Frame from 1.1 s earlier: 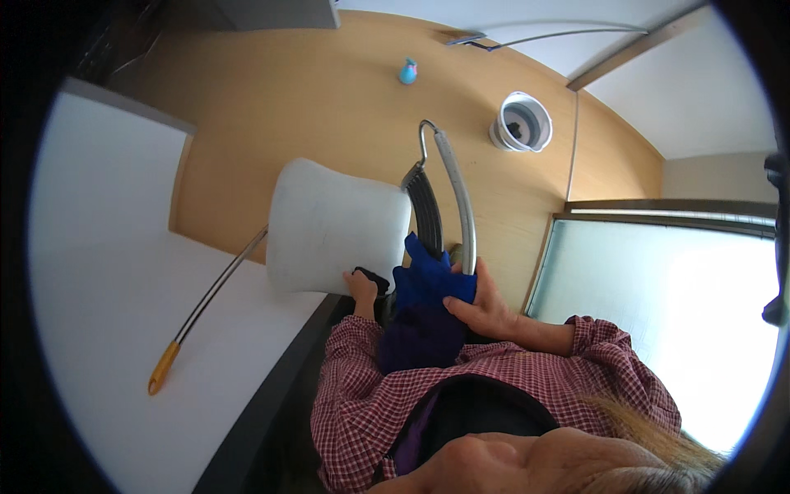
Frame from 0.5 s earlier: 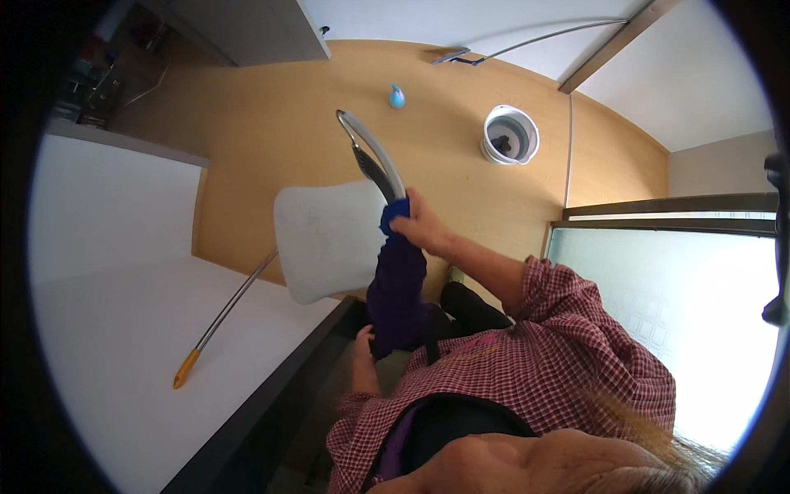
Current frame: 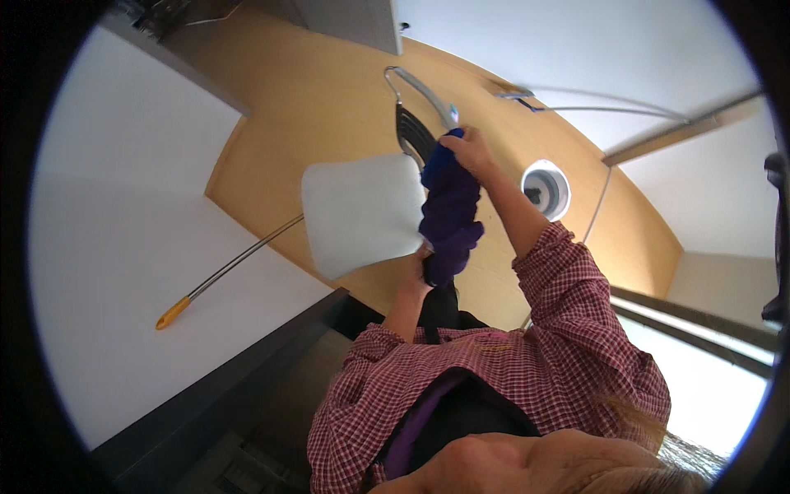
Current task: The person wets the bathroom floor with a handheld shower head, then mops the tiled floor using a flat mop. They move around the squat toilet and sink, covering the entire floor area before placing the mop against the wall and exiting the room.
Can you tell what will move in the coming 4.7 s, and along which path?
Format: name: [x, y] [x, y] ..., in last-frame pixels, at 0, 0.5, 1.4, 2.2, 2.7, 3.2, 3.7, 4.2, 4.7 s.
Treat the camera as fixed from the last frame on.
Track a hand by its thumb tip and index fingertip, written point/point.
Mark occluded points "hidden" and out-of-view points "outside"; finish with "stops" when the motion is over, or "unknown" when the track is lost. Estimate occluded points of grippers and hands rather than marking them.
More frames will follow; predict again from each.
metal-framed chair with white seat: [385, 207] [305, 255] [433, 110] [648, 159] [602, 151] [588, 116] stops
long duster with red head and yellow grip: [254, 247] [254, 247] [254, 247] [254, 247] [254, 247] [254, 247] [434, 104] [400, 129] [429, 124]
small black rag: hidden hidden [375, 197] [444, 323] [407, 286] [428, 213] [414, 167] [398, 198] [402, 195]
purple towel: [451, 222] [397, 262] [384, 127] [591, 67] stops
blue rubber gloves: [439, 157] [352, 242] [426, 199] [615, 138] [567, 124] [572, 118] stops
left hand: [424, 244]/[442, 238] [355, 290]/[364, 287] [342, 158]/[371, 150] [439, 304]/[436, 295] [394, 262]/[397, 255] [423, 195]/[425, 193] [412, 157]/[414, 156] [393, 190]/[394, 190] [400, 189]/[399, 190]
right hand: [442, 143]/[448, 148] [360, 219]/[368, 219] [494, 121]/[495, 134] [661, 110]/[648, 101] [657, 139]/[651, 127] [431, 139]/[433, 142] [416, 117]/[418, 121] [396, 125]/[399, 125] [429, 119]/[427, 120]

